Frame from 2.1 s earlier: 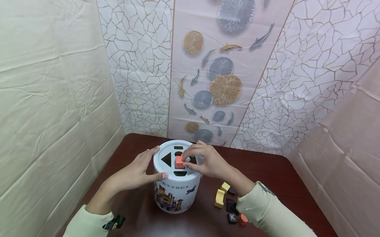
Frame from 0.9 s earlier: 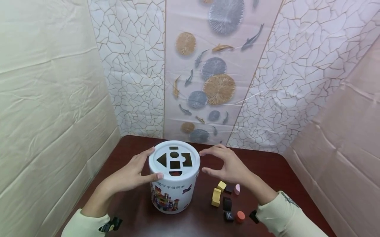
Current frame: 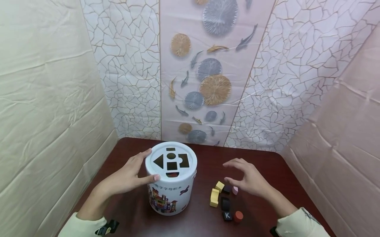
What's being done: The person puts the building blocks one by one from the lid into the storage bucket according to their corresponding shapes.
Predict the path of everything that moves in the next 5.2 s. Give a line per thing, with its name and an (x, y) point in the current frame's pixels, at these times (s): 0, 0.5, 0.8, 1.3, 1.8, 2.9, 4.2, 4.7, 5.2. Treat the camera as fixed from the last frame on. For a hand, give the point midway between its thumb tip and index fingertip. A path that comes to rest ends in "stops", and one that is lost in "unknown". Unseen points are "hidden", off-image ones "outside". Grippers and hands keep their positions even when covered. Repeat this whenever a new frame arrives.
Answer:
pink semicircle block: (235, 190) (235, 190) (235, 190) (235, 190) (235, 190) (235, 189) (237, 187) (231, 177) (226, 172)
right hand: (227, 172) (237, 178) (242, 182) (247, 187) (242, 185) (238, 185) (240, 185) (235, 176) (230, 171)

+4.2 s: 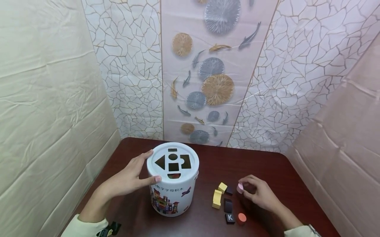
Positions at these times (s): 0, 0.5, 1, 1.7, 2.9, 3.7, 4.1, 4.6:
pink semicircle block: (240, 188) (234, 179) (229, 174) (217, 166) (176, 168) (172, 170) (172, 174) hidden
right hand: (243, 186) (238, 178) (233, 173) (222, 164) (180, 163) (176, 165) (175, 165) (196, 163)

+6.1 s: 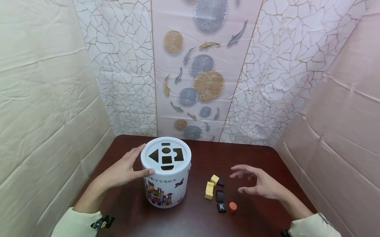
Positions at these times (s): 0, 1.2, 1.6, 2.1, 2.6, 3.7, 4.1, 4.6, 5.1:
orange cylinder block: (232, 207) (232, 207) (232, 205) (234, 198) (233, 182) (227, 165) (223, 161) (218, 158) (211, 156)
right hand: (238, 179) (234, 201) (233, 201) (236, 194) (237, 179) (231, 162) (226, 157) (221, 154) (215, 152)

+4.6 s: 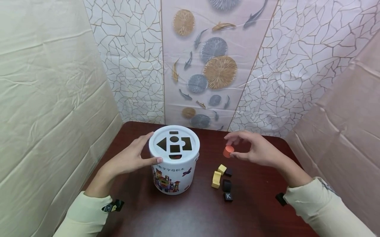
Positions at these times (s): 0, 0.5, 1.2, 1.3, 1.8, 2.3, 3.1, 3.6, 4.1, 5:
orange cylinder block: (229, 151) (222, 149) (211, 146) (210, 146) (204, 145) (198, 144) (189, 144) (184, 143) (181, 139) (174, 136)
right hand: (232, 147) (225, 145) (214, 142) (213, 142) (206, 141) (200, 141) (192, 139) (186, 138) (183, 134) (178, 134)

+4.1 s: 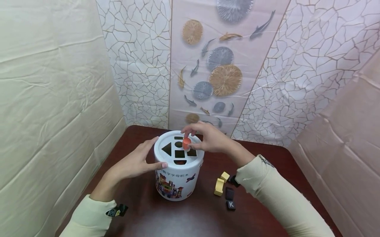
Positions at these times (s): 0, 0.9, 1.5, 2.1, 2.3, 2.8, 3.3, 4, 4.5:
right hand: (189, 139) (184, 138) (182, 138) (206, 144) (215, 148) (229, 158) (238, 168) (238, 179) (235, 183)

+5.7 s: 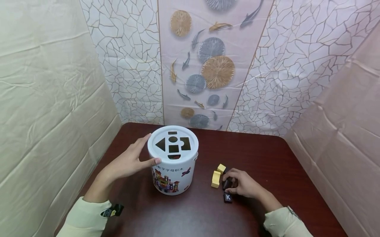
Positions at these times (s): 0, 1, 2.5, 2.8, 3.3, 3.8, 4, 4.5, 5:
dark purple triangle block: (227, 185) (227, 180) (218, 158) (215, 154) (207, 145) (196, 139) (193, 137) (184, 135) (177, 134)
right hand: (228, 185) (230, 180) (223, 158) (220, 154) (211, 146) (201, 140) (198, 137) (190, 135) (182, 134)

